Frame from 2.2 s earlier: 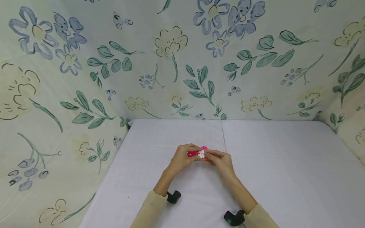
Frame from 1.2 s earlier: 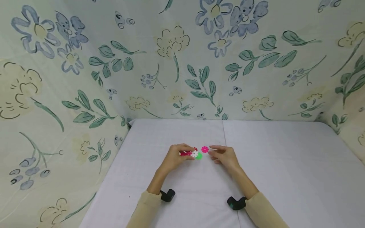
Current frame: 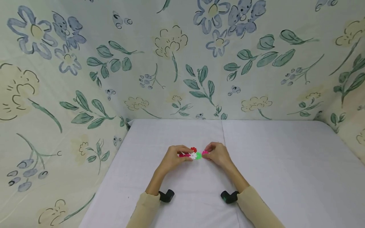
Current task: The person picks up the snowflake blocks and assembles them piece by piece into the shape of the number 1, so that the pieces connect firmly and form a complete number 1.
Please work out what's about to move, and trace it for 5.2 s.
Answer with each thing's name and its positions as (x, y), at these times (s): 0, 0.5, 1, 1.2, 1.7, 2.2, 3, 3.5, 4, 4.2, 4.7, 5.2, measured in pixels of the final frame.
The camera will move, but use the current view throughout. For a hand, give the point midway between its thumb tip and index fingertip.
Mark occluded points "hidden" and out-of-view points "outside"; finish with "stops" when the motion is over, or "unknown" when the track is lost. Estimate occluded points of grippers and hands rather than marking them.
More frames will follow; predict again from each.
chain of interlocked snowflake blocks: (185, 155) (186, 154) (188, 154) (188, 154) (189, 154) (189, 153) (188, 154) (187, 155) (185, 153) (182, 153) (178, 154) (177, 154)
pink snowflake block: (205, 153) (203, 154) (203, 154) (202, 154) (201, 154) (201, 153) (199, 154) (200, 155) (198, 154) (195, 153) (190, 153) (189, 154)

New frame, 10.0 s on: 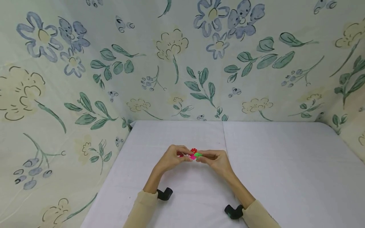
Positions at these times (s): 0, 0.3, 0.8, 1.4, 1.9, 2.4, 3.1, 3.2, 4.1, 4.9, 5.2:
chain of interlocked snowflake blocks: (181, 155) (181, 155) (183, 155) (179, 154) (177, 154) (176, 154) (181, 153) (181, 153) (185, 155) (186, 155) (189, 155)
pink snowflake block: (193, 157) (192, 156) (190, 155) (186, 154) (184, 154) (184, 154) (188, 153) (188, 153) (191, 156) (193, 156) (196, 156)
green snowflake block: (197, 155) (198, 155) (196, 156) (192, 155) (190, 155) (190, 154) (194, 155) (195, 154) (197, 156) (199, 158) (202, 157)
red snowflake block: (194, 150) (194, 150) (194, 150) (194, 150) (194, 150) (197, 154) (205, 155) (205, 155) (203, 156) (203, 156) (206, 154)
right hand: (202, 156) (202, 155) (200, 153) (200, 149) (195, 150) (198, 155) (209, 155) (208, 155) (206, 156) (207, 156) (210, 155)

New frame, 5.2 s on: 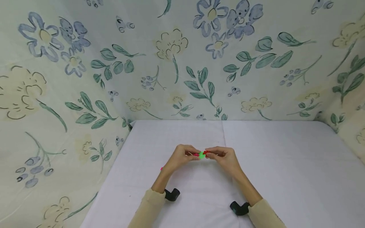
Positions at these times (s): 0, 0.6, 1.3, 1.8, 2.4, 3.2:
chain of interlocked snowflake blocks: (189, 154) (189, 172) (196, 170) (200, 169) (202, 169) (202, 164)
pink snowflake block: (196, 155) (201, 158) (201, 151) (202, 151) stops
green snowflake block: (202, 156) (205, 153) (203, 145) stops
red snowflake block: (206, 153) (208, 148) (204, 139) stops
left hand: (203, 156) (205, 158) (205, 150) stops

